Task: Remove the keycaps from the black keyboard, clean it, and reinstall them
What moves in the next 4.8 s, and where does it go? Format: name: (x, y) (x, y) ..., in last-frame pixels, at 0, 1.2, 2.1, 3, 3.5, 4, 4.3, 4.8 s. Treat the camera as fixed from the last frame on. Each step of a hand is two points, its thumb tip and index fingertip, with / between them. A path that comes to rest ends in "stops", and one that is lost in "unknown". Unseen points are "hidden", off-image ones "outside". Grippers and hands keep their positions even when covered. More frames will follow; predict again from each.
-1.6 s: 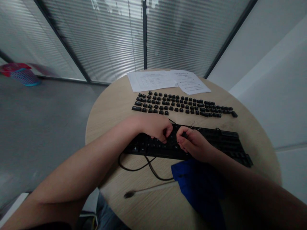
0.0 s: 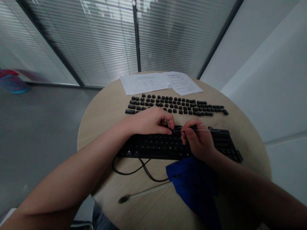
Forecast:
wire keycap puller: (193, 129) (208, 112) (183, 135) (186, 142) (196, 134) (218, 116) (222, 114) (223, 113)
small black keycap: (167, 127) (165, 114) stops
small black keycap: hidden hidden hidden hidden (173, 132) (174, 111) (172, 112) (171, 114)
left hand: (170, 133)/(172, 132) (164, 115)/(164, 115) (167, 138)/(163, 136) (167, 138)/(163, 136) (173, 136)/(176, 133) (171, 114)/(172, 113) (171, 115)/(171, 114) (169, 116)/(169, 115)
right hand: (183, 128)/(183, 132) (200, 109)/(199, 115) (174, 137)/(177, 141) (179, 143)/(181, 146) (185, 134)/(185, 137) (208, 116)/(208, 121) (212, 112)/(212, 117) (213, 112)/(212, 117)

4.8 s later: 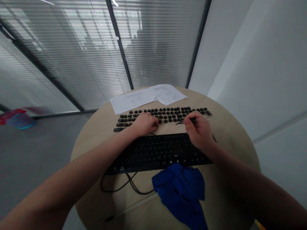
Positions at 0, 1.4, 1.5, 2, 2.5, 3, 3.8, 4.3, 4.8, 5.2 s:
wire keycap puller: (192, 119) (168, 153) (170, 152) (175, 143) (180, 138) (193, 119) (190, 122) (176, 142) (176, 147) (176, 153)
small black keycap: hidden hidden hidden (160, 150) (162, 140) (163, 123) stops
left hand: (156, 127)/(156, 126) (151, 148)/(151, 148) (151, 147)/(151, 147) (151, 147)/(151, 148) (161, 143)/(163, 143) (160, 125)/(162, 123) (155, 134)/(157, 133) (155, 150)/(159, 146) stops
right hand: (183, 120)/(185, 124) (160, 160)/(163, 162) (161, 157)/(164, 159) (167, 145)/(170, 148) (170, 139)/(173, 143) (184, 119)/(185, 122) (181, 122)/(183, 127) (167, 146)/(172, 149) (166, 153)/(171, 155) (166, 159)/(170, 160)

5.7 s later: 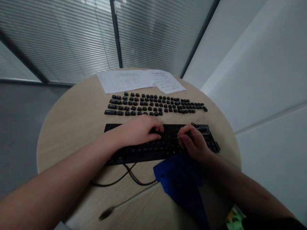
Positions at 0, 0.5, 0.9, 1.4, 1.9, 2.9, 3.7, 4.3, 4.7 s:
wire keycap puller: (188, 134) (192, 138) (207, 124) (212, 117) (209, 118) (188, 135) (189, 141) (198, 135) (206, 134)
small black keycap: (167, 139) (170, 136) (167, 118) (165, 115) stops
left hand: (158, 137)/(162, 134) (168, 138)/(170, 138) (166, 120)/(167, 119) (163, 116)/(163, 116) (163, 115)/(163, 114) (154, 146)/(163, 140) (154, 146)/(161, 140) (172, 140)/(175, 138) (178, 137)/(182, 137)
right hand: (180, 137)/(180, 139) (183, 140)/(183, 141) (199, 123)/(198, 128) (208, 114)/(203, 120) (203, 116)/(199, 122) (180, 140)/(181, 143) (184, 144)/(184, 147) (191, 138)/(188, 139) (198, 137)/(194, 138)

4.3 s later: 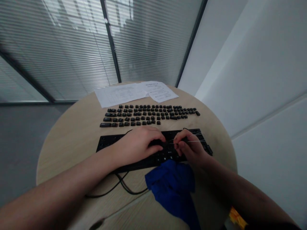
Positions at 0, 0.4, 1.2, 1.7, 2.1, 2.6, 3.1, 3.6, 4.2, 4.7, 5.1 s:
wire keycap puller: (184, 141) (191, 139) (199, 121) (199, 121) (193, 129) (183, 139) (181, 145) (187, 143) (183, 150) (187, 146) (187, 145)
small black keycap: (165, 144) (168, 141) (163, 123) (161, 122) (163, 121) stops
left hand: (160, 147)/(163, 145) (166, 144)/(170, 143) (163, 123)/(165, 123) (163, 124)/(162, 123) (165, 125)/(163, 125) (158, 158)/(166, 148) stops
right hand: (177, 143)/(176, 145) (183, 142)/(181, 144) (194, 118)/(192, 123) (194, 119)/(192, 124) (188, 128)/(187, 134) (175, 143)/(178, 146) (173, 153)/(178, 154) (183, 146)/(184, 149) (176, 155)/(178, 156) (181, 151)/(180, 152) (181, 150)/(181, 151)

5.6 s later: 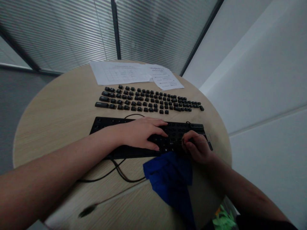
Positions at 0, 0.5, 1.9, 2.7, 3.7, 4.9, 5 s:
wire keycap puller: (191, 139) (202, 136) (215, 130) (179, 133) hidden hidden hidden
long black Shift keycap: (172, 144) (176, 137) (167, 127) (168, 128) (172, 112) stops
left hand: (158, 149)/(167, 137) (159, 143)/(169, 131) (162, 128)/(162, 126) (160, 132)/(164, 133) (155, 139)/(157, 144) (156, 145)/(161, 148) (156, 145)/(160, 149)
right hand: (188, 141)/(187, 142) (195, 139)/(193, 140) (216, 128)/(202, 129) (170, 134)/(170, 130) (175, 113)/(174, 113) stops

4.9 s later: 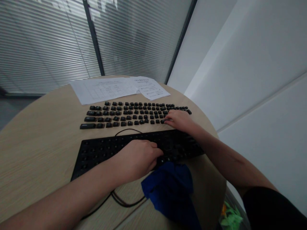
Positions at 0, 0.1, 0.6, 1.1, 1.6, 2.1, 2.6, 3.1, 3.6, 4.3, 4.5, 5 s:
wire keycap puller: hidden hidden (188, 128) (210, 137) (203, 139) (195, 139) (196, 144) (204, 139) (196, 145) (201, 150) (196, 155) (191, 135)
small black keycap: hidden hidden hidden hidden hidden hidden hidden (188, 146) (178, 156) (177, 161) (179, 156) (177, 137)
left hand: (153, 159)/(158, 161) (153, 159)/(158, 161) (154, 159)/(160, 161) (153, 157)/(162, 159) (159, 156)/(163, 150) (162, 161)/(164, 144) (161, 162)/(163, 144) (160, 162)/(163, 144) (173, 159)/(178, 155) (172, 164)/(178, 161) (172, 160)/(178, 156) (167, 153)/(171, 145)
right hand: (165, 122)/(166, 121) (165, 122)/(166, 121) (180, 126)/(179, 128) (208, 137)/(194, 130) (200, 138)/(197, 138) (195, 136)/(192, 139) (190, 149)/(190, 149) (205, 138)/(200, 141) (200, 145)/(192, 147) (199, 138)/(193, 153) (185, 151)/(178, 154) (177, 139)/(175, 135)

